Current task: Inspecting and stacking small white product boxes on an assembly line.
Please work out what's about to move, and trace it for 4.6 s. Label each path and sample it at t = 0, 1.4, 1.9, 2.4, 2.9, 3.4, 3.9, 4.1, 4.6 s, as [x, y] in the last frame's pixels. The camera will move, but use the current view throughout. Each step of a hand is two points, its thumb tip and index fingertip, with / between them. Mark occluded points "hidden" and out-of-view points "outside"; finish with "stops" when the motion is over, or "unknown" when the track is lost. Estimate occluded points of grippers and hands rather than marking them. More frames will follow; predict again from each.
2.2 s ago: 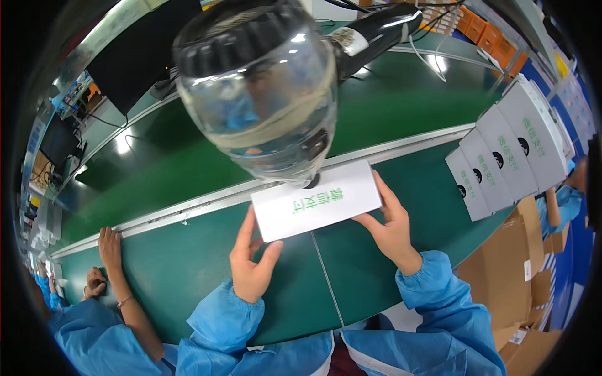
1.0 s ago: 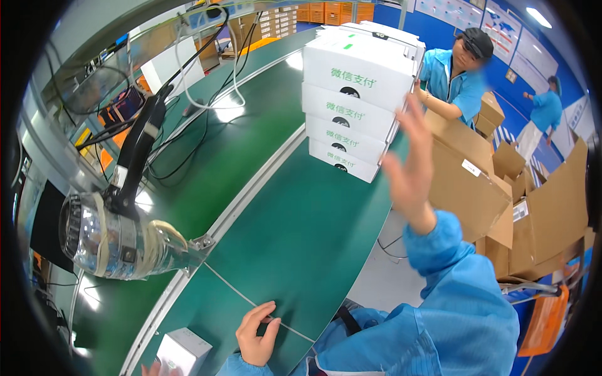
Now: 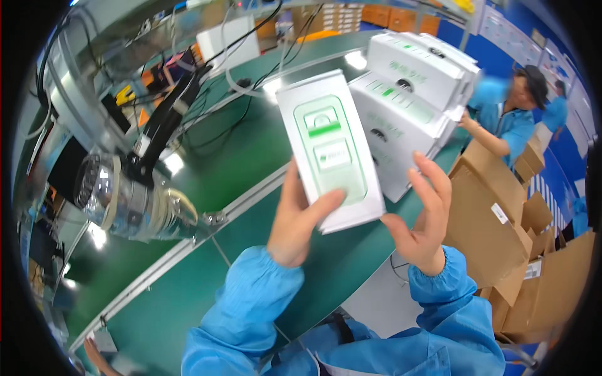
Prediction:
white product box with green print: [331, 152] [216, 245] [216, 244] [217, 244] [219, 243] [221, 243] [217, 242] [222, 242] [225, 243]
left hand: [341, 194]/[313, 151] [212, 279]/[175, 253] stops
right hand: [375, 217]/[407, 171] [261, 243]/[256, 204] stops

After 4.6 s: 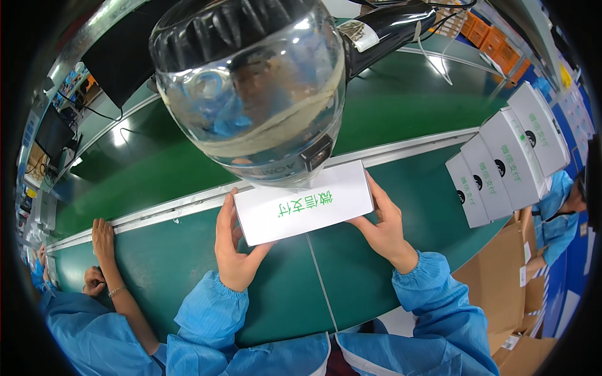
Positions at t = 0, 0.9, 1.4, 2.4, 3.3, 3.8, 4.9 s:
white product box with green print: [304, 202] [141, 255] [87, 274] [87, 274] [87, 274] [87, 274] hidden
white product box with green print: [511, 159] [511, 159] [511, 159] [430, 192] [308, 198] [304, 200] [312, 196]
left hand: [273, 240]/[230, 194] [157, 301]/[129, 283] [330, 279]/[345, 255] [437, 220]/[417, 184] [275, 241]/[239, 194] [271, 240]/[234, 192] [278, 237]/[233, 188]
right hand: [346, 216]/[361, 172] [429, 243]/[445, 220] [529, 188]/[543, 179] [418, 265]/[451, 231] [351, 211]/[363, 166] [349, 211]/[364, 169] [359, 205]/[370, 171]

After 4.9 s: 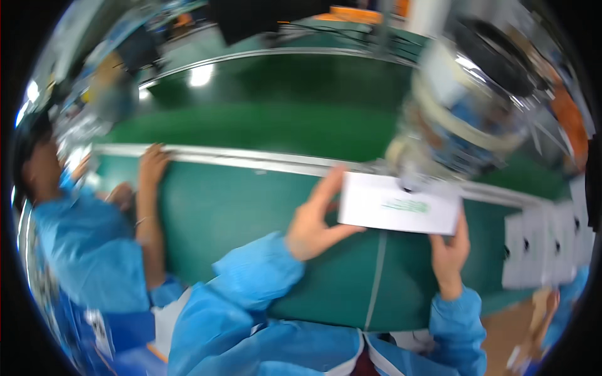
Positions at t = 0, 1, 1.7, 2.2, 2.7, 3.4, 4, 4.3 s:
white product box with green print: [400, 204] [411, 206] [410, 205] [415, 205] [312, 203] [127, 208] stops
white product box with green print: [587, 225] [587, 225] [587, 225] [587, 225] [587, 225] [587, 225] [559, 223] [556, 216]
white product box with green print: [565, 246] [565, 246] [565, 246] [565, 246] [565, 246] [565, 246] [523, 267] [519, 264]
left hand: [358, 228]/[338, 166] [355, 229]/[328, 162] [353, 230]/[327, 161] [353, 229]/[327, 159] [275, 225]/[256, 175] [425, 296]/[454, 269] [426, 309]/[450, 280] [430, 311]/[454, 280]
right hand: [431, 230]/[452, 203] [427, 230]/[456, 199] [425, 231]/[455, 199] [425, 232]/[455, 198] [448, 266]/[476, 243] [548, 283]/[543, 274] [553, 282]/[550, 276] [553, 285]/[549, 279]

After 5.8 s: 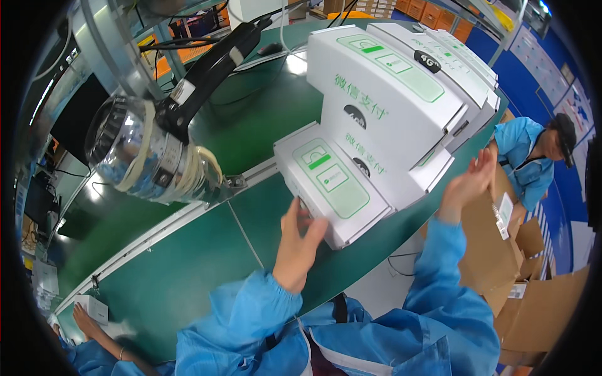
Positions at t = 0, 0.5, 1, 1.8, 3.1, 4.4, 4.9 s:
white product box with green print: [331, 181] [315, 176] [236, 251] [232, 210] [229, 207] [231, 209] [201, 245]
left hand: [324, 218]/[296, 199] [317, 219]/[312, 191] [224, 283]/[215, 256] [225, 247]/[187, 211] [226, 246]/[180, 210] [225, 246]/[180, 211] [186, 278]/[152, 245]
right hand: [493, 165]/[489, 152] [295, 278]/[301, 250] [286, 276]/[297, 219] [279, 214]/[288, 177] [280, 223]/[290, 179] [278, 225]/[289, 181] [264, 276]/[255, 236]

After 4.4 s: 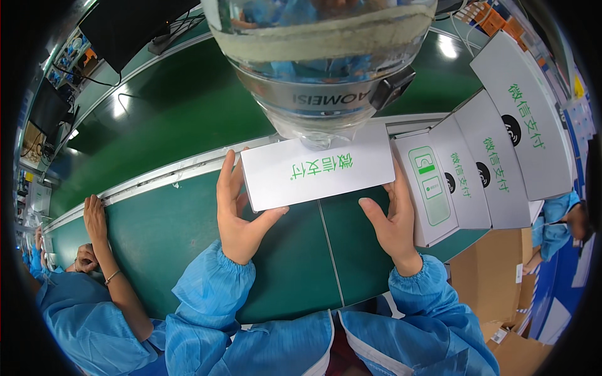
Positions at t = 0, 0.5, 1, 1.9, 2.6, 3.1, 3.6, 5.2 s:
white product box with green print: [318, 167] [237, 197] [85, 243] [85, 243] [85, 243] [85, 243] [85, 243] hidden
white product box with green print: [426, 186] [426, 186] [426, 186] [358, 198] [325, 166] [323, 163] [324, 163] hidden
left hand: [285, 210]/[231, 151] [216, 240]/[176, 187] [316, 285]/[324, 252] [330, 286]/[287, 223] [278, 211]/[240, 165] [273, 210]/[234, 168] [273, 209]/[235, 167] unknown
right hand: [361, 200]/[386, 153] [331, 258]/[342, 210] [388, 248]/[396, 219] [391, 184]/[418, 141] [367, 195]/[392, 147] [366, 198]/[392, 148] [361, 201]/[392, 147] unknown

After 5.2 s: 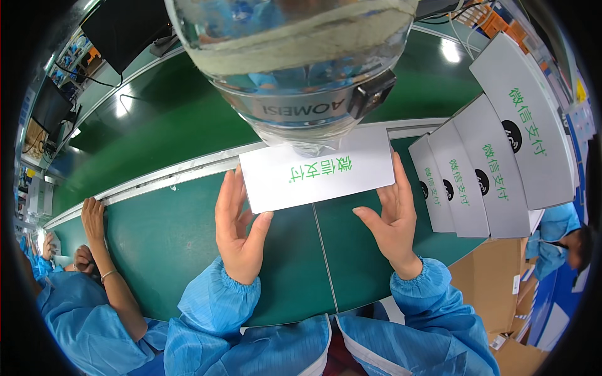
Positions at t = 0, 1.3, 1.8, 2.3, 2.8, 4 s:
white product box with green print: [524, 119] [518, 114] [426, 200] [313, 187] [315, 174] [315, 170]

